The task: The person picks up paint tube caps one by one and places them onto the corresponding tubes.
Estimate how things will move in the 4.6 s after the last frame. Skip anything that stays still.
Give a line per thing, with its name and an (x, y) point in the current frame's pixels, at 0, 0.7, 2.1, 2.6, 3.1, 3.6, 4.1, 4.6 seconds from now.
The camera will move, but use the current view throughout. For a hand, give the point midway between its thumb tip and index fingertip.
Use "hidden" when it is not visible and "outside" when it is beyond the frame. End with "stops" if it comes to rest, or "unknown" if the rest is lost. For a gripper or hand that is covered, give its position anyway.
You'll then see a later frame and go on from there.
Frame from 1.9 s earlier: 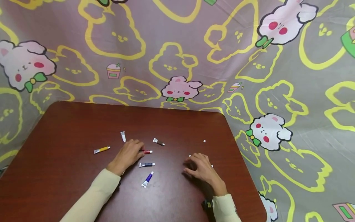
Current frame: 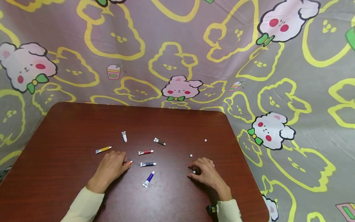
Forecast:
orange paint tube: (128, 163) (128, 163) (138, 160) (145, 158) (151, 157) (156, 158) stops
small white cap: (195, 171) (194, 171) (182, 164) (176, 161) (171, 160) (167, 160) (163, 159) (162, 158)
left hand: (127, 164) (127, 165) (138, 160) (144, 159) (151, 158) (156, 160) stops
right hand: (189, 172) (194, 173) (182, 166) (175, 164) (169, 163) (165, 163) (163, 161) (161, 160)

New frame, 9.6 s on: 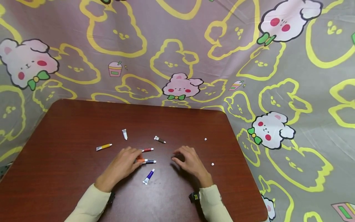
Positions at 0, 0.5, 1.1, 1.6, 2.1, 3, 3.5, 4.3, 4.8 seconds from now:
orange paint tube: (141, 160) (133, 159) (128, 160) (125, 161) stops
small white cap: (146, 160) (139, 159) (133, 160) (132, 161) (132, 161) (132, 161) (132, 161) (132, 161) hidden
small white cap: (191, 154) (191, 154) (191, 154) (191, 154) (191, 154) (191, 154) (190, 154) (184, 153) (180, 154)
left hand: (141, 162) (133, 161) (127, 161) (127, 163) (132, 165) (144, 173) (148, 175) (148, 177) (148, 172)
right hand: (173, 157) (180, 156) (186, 155) (188, 154) (190, 155) (191, 155) (190, 155) (184, 154) (181, 155)

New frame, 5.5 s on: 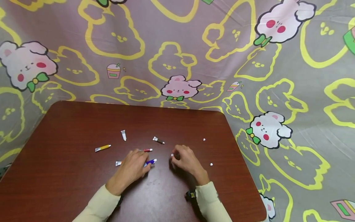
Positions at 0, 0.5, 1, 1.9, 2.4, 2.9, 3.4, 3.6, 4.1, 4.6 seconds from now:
purple paint tube: (150, 162) (153, 160) (154, 159) (154, 161) (153, 160) (154, 158) stops
small white cap: (172, 155) (168, 156) (163, 157) (160, 159) (160, 158) stops
left hand: (148, 164) (150, 162) (152, 161) (151, 162) (151, 161) (151, 160) stops
right hand: (173, 157) (168, 157) (163, 159) (159, 160) (159, 159) (160, 158) stops

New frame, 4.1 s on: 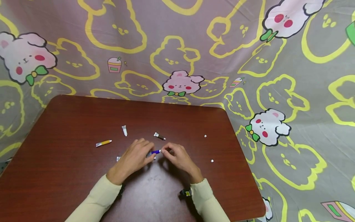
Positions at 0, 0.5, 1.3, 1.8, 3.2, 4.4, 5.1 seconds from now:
purple paint tube: (155, 152) (155, 153) (154, 162) (153, 173) stops
yellow paint tube: (104, 143) (104, 143) (104, 143) (104, 143) (107, 142) (135, 146) (147, 149)
left hand: (153, 154) (154, 154) (152, 164) (151, 173) (108, 142) (135, 147) (148, 149)

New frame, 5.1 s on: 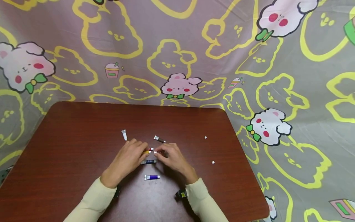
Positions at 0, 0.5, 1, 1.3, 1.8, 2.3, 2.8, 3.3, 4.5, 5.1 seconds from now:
yellow paint tube: (146, 152) (148, 153) (150, 154) (150, 154) (150, 155) (150, 155) (151, 155) (151, 155) (135, 152) (127, 153)
small white cap: (155, 153) (153, 153) (154, 153) (154, 153) (155, 154) (155, 154) (155, 154) hidden (141, 151) (131, 153)
left hand: (146, 153) (149, 154) (151, 154) (151, 154) (152, 156) (152, 157) (152, 156) (153, 156) (136, 154) (127, 154)
right hand: (154, 154) (153, 155) (154, 155) (155, 155) (156, 157) (155, 157) (157, 157) (155, 157) (166, 156) (181, 158)

